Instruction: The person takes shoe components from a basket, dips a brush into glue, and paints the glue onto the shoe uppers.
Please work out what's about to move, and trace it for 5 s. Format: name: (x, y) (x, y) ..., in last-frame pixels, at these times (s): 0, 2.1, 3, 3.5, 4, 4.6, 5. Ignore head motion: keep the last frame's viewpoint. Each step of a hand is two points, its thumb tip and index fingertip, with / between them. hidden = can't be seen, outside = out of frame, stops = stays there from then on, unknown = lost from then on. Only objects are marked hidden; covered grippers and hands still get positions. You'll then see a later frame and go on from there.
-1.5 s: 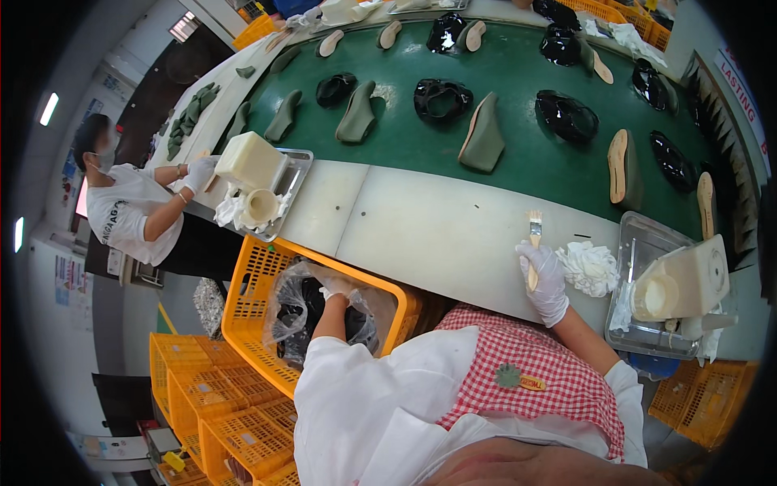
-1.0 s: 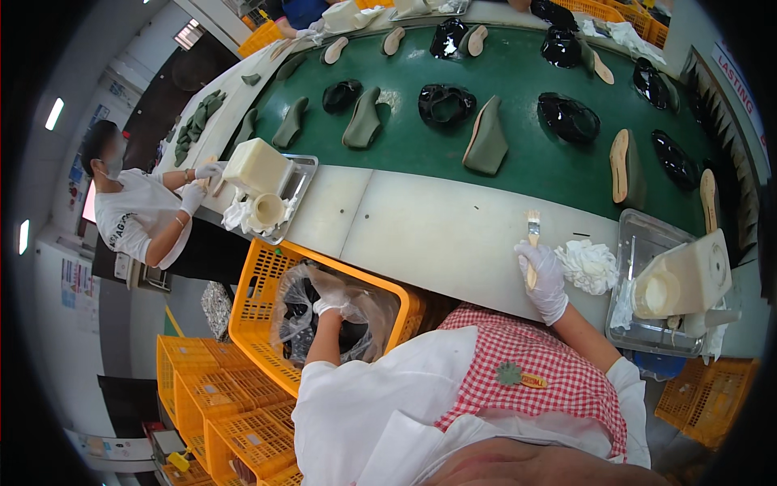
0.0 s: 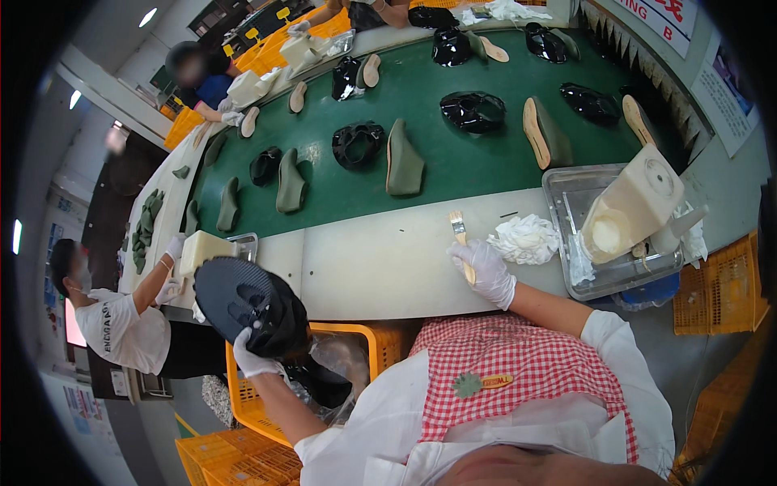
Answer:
wooden-handled glue brush: (463, 244) (473, 236) (477, 232) (476, 232) (470, 235) (474, 236) (475, 228)
stack of glossy black shoe uppers: (253, 306) (319, 266) stops
left hand: (244, 332)/(247, 321) (460, 247)/(459, 249) (458, 253)/(463, 247) (456, 254)/(462, 251) (456, 257)/(462, 250) (452, 254)/(455, 252) (442, 232)/(449, 232)
right hand: (457, 261)/(453, 252) (463, 252)/(461, 241) (466, 250)/(463, 238) (464, 252)/(461, 236) (458, 257)/(452, 239) (457, 261)/(455, 239) (459, 252)/(458, 232)

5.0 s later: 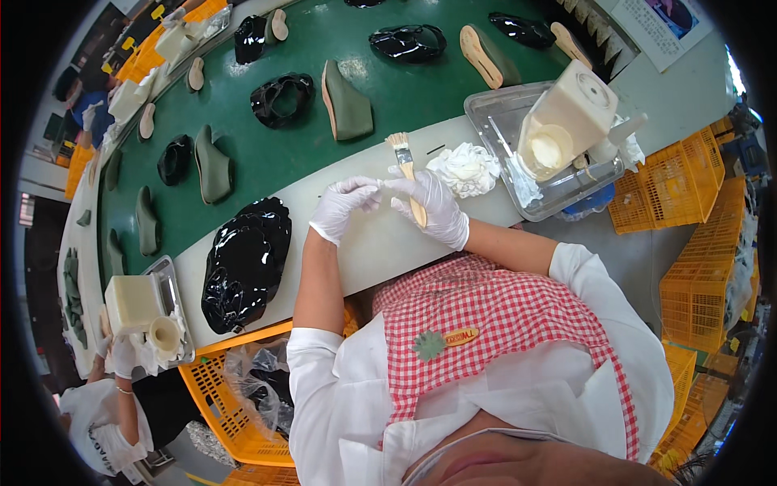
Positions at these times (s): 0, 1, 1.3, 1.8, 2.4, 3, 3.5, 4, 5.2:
wooden-handled glue brush: (408, 174) (406, 179) (411, 184) (419, 185) (410, 179) (624, 171) (464, 202) stops
left hand: (371, 188)/(377, 186) (394, 199)/(395, 201) (360, 190)/(364, 192) (394, 171)/(400, 154) (365, 224)/(360, 221) (258, 287)/(227, 266) (416, 256)/(406, 256) (418, 248)/(412, 228) (359, 256)/(346, 238)
right hand: (396, 204)/(391, 183) (396, 211)/(390, 183) (396, 211)/(394, 180) (398, 208)/(396, 182) (399, 209)/(395, 183) (613, 153)/(613, 133) (452, 231)/(450, 210) stops

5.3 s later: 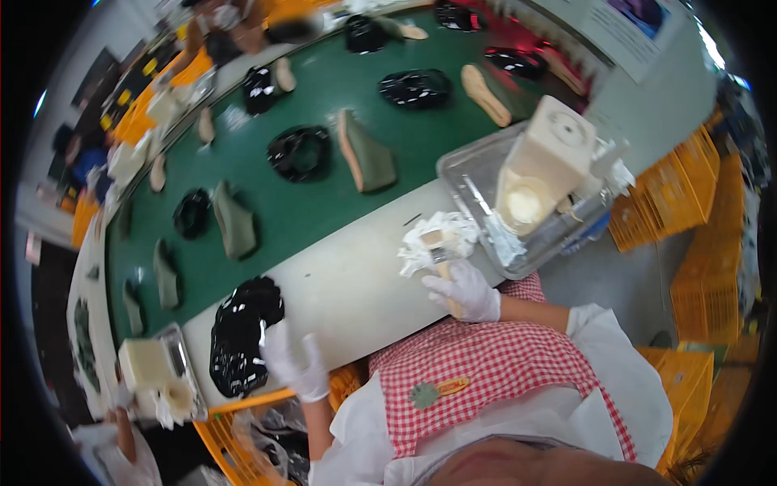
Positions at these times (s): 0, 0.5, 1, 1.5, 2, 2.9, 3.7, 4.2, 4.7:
wooden-handled glue brush: (442, 267) (444, 270) (452, 262) (457, 266) (460, 249) (524, 225) (547, 205) (544, 208) (531, 227)
glossy black shoe upper with mesh lining: hidden (248, 341) (244, 340) (241, 337) (247, 331) (429, 286) (423, 312) (444, 281) (442, 285)
left hand: (310, 337)/(285, 325) (269, 388)/(222, 371) (244, 400)/(223, 378) (228, 393)/(213, 374) (226, 368)/(214, 355) (406, 292)/(405, 257) (427, 311)/(431, 298) (450, 285)/(454, 269) (446, 295)/(448, 272)
right hand: (434, 295)/(427, 277) (435, 297)/(428, 282) (441, 291)/(436, 275) (444, 291)/(440, 276) (438, 283)/(436, 257) (505, 233)/(501, 210) (540, 203)/(534, 199) (532, 213)/(531, 209) (521, 232)/(515, 225)

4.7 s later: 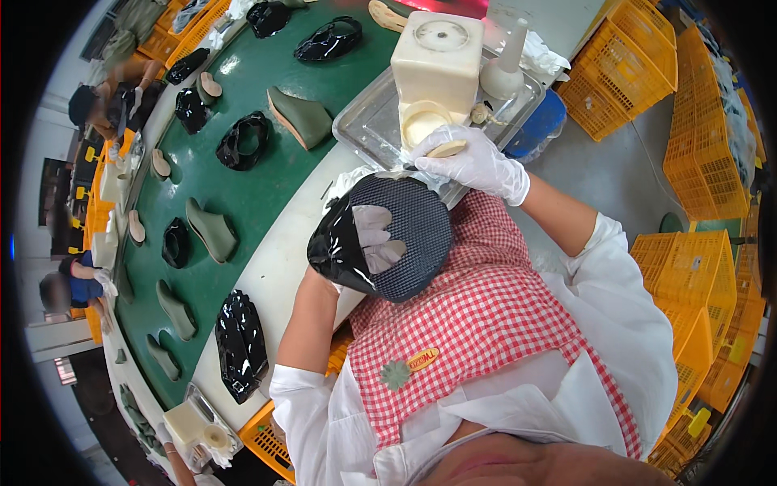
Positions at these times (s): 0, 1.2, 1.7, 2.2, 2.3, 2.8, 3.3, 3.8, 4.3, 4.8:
wooden-handled glue brush: (435, 154) (445, 133) (446, 181) (431, 184) (431, 182) (436, 137) (429, 182) (422, 200) (421, 215) (431, 163)
glossy black shoe upper with mesh lining: (380, 237) (362, 216) (350, 181) (365, 169) (373, 168) (350, 172) (364, 186) (369, 207) (359, 209) (318, 196)
left hand: (381, 248)/(378, 223) (349, 209)/(340, 189) (332, 188)/(318, 172) (354, 185)/(343, 166) (357, 179)/(349, 161) (356, 185)/(342, 164) (353, 198)/(352, 178) (332, 213)/(341, 188) (336, 214)/(331, 192) (301, 208)/(283, 190)
right hand: (422, 164)/(417, 158) (435, 137)/(429, 130) (435, 183)/(428, 177) (411, 192)/(419, 181) (412, 191)/(420, 180) (428, 148)/(419, 131) (421, 188)/(413, 176) (407, 211)/(401, 207) (406, 230)/(403, 231) (410, 176)/(399, 175)

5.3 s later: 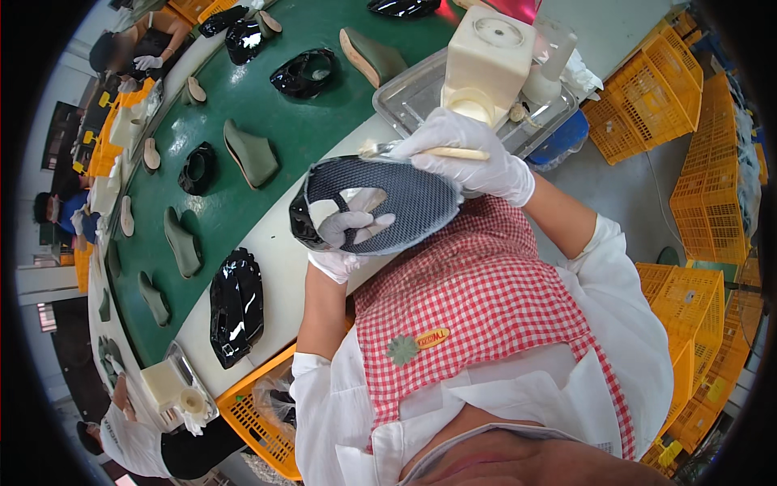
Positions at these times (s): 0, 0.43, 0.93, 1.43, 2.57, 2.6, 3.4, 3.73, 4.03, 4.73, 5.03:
wooden-handled glue brush: (427, 152) (391, 157) (389, 155) (405, 148) (396, 135) (398, 135) (398, 143) (397, 142) (414, 145) (474, 120) (469, 125)
glossy black shoe upper with mesh lining: (376, 207) (389, 219) (379, 218) (370, 222) (163, 237) (159, 239) (169, 227) stops
glossy black shoe upper with mesh lining: hidden hidden hidden hidden hidden hidden (242, 303) (242, 303) (240, 299) (189, 348) (282, 291)
left hand: (362, 218)/(365, 181) (401, 246)/(384, 234) (375, 231)/(364, 204) (352, 235)/(351, 206) (150, 279)/(156, 274) (148, 275)/(154, 271) (174, 276)/(169, 258) (220, 351)/(216, 320) (223, 342)/(218, 317) (186, 350)/(172, 336) (265, 289)/(270, 275)
right hand: (418, 164)/(404, 152) (387, 172)/(376, 162) (384, 168)/(373, 157) (391, 174)/(380, 147) (391, 151)/(381, 138) (391, 151)/(381, 139) (391, 154)/(382, 145) (393, 152)/(384, 144) (405, 154)/(396, 147) (461, 119)/(460, 117) (459, 130)/(463, 123)

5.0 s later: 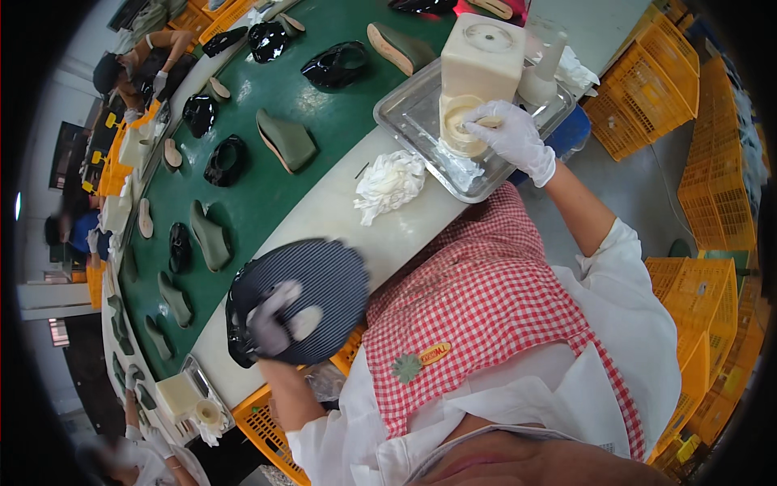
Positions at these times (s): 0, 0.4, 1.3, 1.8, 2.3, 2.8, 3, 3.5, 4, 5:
wooden-handled glue brush: (480, 123) (491, 126) (477, 160) (465, 150) (475, 157) (467, 170) (463, 170) (449, 167) (446, 137) (439, 203)
glossy black shoe upper with mesh lining: (297, 303) (390, 252) (377, 228) (376, 215) (371, 194) (369, 170) (368, 163) (373, 171) (380, 174) (384, 198)
left hand: (280, 300)/(285, 286) (369, 249)/(380, 225) (368, 226)/(374, 203) (368, 202)/(375, 189) (351, 187)/(356, 171) (350, 169)/(348, 153) (345, 172)/(340, 149) (383, 188)/(362, 157) (378, 185)/(376, 167) (357, 207)/(360, 182)
right hand: (470, 128)/(473, 121) (479, 127)/(474, 125) (465, 166)/(460, 160) (455, 156)/(449, 147) (461, 162)/(456, 155) (454, 174)/(447, 169) (450, 176)/(446, 167) (431, 166)/(437, 157) (434, 142)/(424, 129) (425, 214)/(420, 212)

